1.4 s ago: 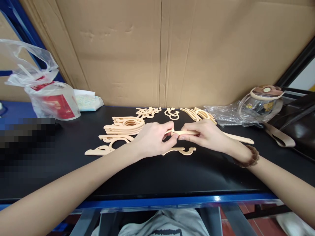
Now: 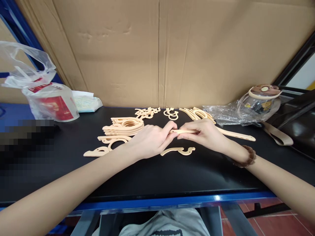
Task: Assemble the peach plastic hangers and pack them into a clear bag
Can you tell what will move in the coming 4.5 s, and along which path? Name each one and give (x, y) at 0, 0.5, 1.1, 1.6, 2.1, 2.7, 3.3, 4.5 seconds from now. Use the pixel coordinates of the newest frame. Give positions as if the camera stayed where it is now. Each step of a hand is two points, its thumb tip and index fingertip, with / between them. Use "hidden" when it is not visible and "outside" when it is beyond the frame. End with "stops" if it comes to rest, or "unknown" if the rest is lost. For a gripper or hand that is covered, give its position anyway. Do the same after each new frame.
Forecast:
peach folding hanger: (201, 128) (201, 129) (200, 124) (198, 116) (195, 118) (188, 125) (177, 131) (172, 135)
left hand: (176, 133)/(172, 131) (175, 137)/(175, 129) (169, 132)/(175, 121) (149, 114)/(164, 113) (142, 108)/(146, 115) (169, 133)/(170, 125) (153, 126)/(164, 126) (164, 120)/(163, 123)
right hand: (179, 138)/(184, 138) (179, 139)/(189, 142) (179, 134)/(188, 134) (189, 122)/(190, 121) (186, 124)/(188, 125) (182, 132)/(189, 119) (184, 128)/(183, 119) (179, 139)/(181, 136)

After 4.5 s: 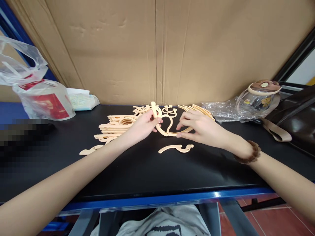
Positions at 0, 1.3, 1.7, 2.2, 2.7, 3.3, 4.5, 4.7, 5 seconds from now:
peach folding hanger: (170, 132) (164, 136) (164, 134) (168, 128) (171, 133) (168, 130) (158, 128) (156, 130) (156, 129)
small peach hanger end piece: (177, 147) (188, 124) (185, 121) (188, 118) (189, 120) (193, 122) (190, 126) stops
left hand: (162, 118)/(161, 120) (160, 131)/(169, 127) (170, 141)/(170, 139) (166, 136)/(173, 139) (180, 137)/(178, 137) (179, 131)/(175, 134) (177, 130)/(177, 131) (181, 130)/(178, 130) (178, 129)/(179, 125)
right hand: (177, 137)/(179, 134) (186, 123)/(189, 105) (186, 124)/(181, 121) (190, 119)/(183, 121) (186, 117)/(181, 127) (190, 117)/(200, 129) (185, 122)/(195, 132) stops

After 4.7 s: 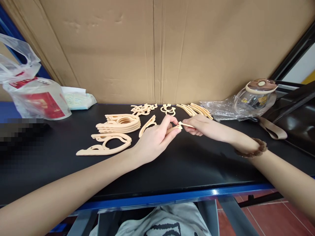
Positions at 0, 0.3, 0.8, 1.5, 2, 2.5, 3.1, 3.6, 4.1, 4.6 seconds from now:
peach folding hanger: (155, 129) (155, 128) (152, 130) (153, 133) (154, 134) (165, 138) (170, 142) (172, 142) (170, 139) (172, 148)
small peach hanger end piece: (188, 125) (188, 124) (185, 132) (185, 136) (184, 137) (192, 131) (189, 133) (183, 127) hidden hidden
left hand: (180, 129)/(177, 128) (177, 128)/(178, 124) (176, 134)/(179, 134) (180, 137)/(178, 139) (182, 139)/(176, 140) (175, 146)/(191, 142) (177, 126)/(182, 123) (156, 126)/(167, 120) (162, 143)/(175, 126) (171, 161)/(176, 135)
right hand: (182, 120)/(194, 131) (182, 120)/(194, 129) (180, 128)/(191, 139) (182, 131)/(195, 138) (181, 135)/(192, 143) (186, 132)/(188, 131) (180, 136)/(184, 135) (187, 128)/(177, 129) (177, 145)/(173, 131) (182, 128)/(182, 125)

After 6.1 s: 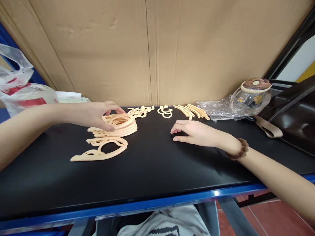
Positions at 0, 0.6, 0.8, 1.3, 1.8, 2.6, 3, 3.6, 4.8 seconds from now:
pair of peach hanger end pieces: hidden hidden hidden (146, 109) (147, 102) (160, 123) (168, 141) (168, 140) (170, 137)
peach hanger hook: hidden hidden hidden hidden (168, 115) (168, 115) (167, 116) (180, 113) (168, 125)
left hand: (115, 126)/(123, 114) (118, 128)/(125, 116) (125, 122)/(128, 112) (151, 113)/(144, 111) (148, 110)/(146, 107) (163, 117)/(164, 121) (166, 139)/(167, 139) (165, 148)/(171, 125) (165, 140)/(169, 137)
right hand: (175, 139)/(173, 136) (175, 139)/(173, 137) (174, 139)/(172, 136) (174, 140)/(172, 136) (174, 140)/(172, 137) (175, 121)/(173, 122) (168, 118)/(168, 119) (180, 109)/(180, 112) (173, 124)/(171, 126)

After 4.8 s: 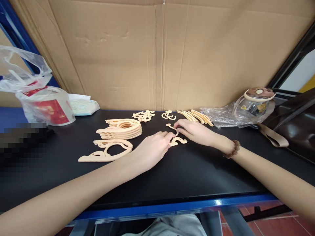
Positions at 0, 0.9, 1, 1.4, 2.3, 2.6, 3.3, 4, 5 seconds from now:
pair of peach hanger end pieces: (175, 142) (175, 141) (175, 141) (175, 140) (180, 142) (182, 146) (182, 148) (181, 149) (180, 151)
curved peach hanger arm: hidden hidden hidden hidden hidden hidden hidden (192, 117) (174, 132)
curved peach hanger arm: hidden hidden hidden hidden hidden hidden hidden (194, 116) (178, 134)
left hand: (169, 144)/(173, 142) (168, 143)/(172, 146) (168, 143)/(171, 147) (167, 144)/(172, 146) (180, 143)/(177, 144) (181, 144)/(181, 145) (178, 146)/(182, 143) (172, 143)/(177, 143) (160, 136)/(165, 136)
right hand: (178, 129)/(175, 130) (182, 140)/(180, 141) (182, 141)/(181, 141) (187, 125)/(190, 128) (197, 120)/(193, 120) (196, 116)/(195, 120) (190, 117)/(190, 119) (190, 119)/(191, 118) (184, 137)/(186, 139)

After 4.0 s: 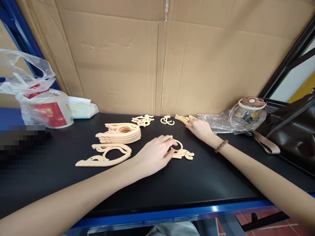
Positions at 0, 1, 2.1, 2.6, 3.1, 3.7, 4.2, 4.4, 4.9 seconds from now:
peach hanger hook: (179, 143) (179, 143) (176, 144) (176, 144) (183, 133) (180, 140) (182, 129) (179, 131) (180, 125)
curved peach hanger arm: (190, 123) (173, 138) (156, 119) (168, 127) (162, 120) (168, 129) (161, 126) (159, 128) (160, 139)
curved peach hanger arm: (192, 122) (177, 140) stops
left hand: (171, 149)/(176, 148) (159, 141)/(164, 141) (160, 113)/(156, 117) (172, 129)/(173, 124) (158, 113)/(157, 113) (168, 127)/(167, 117) (165, 127)/(164, 129) (167, 128)/(161, 131) (176, 141)/(169, 139)
right hand: (188, 125)/(189, 124) (182, 143)/(184, 144) (174, 142)/(182, 145) (178, 142)/(182, 147) (181, 128)/(181, 126) (175, 128)/(178, 138) (187, 126)/(178, 126) (180, 132)/(173, 127) (182, 122)/(178, 124)

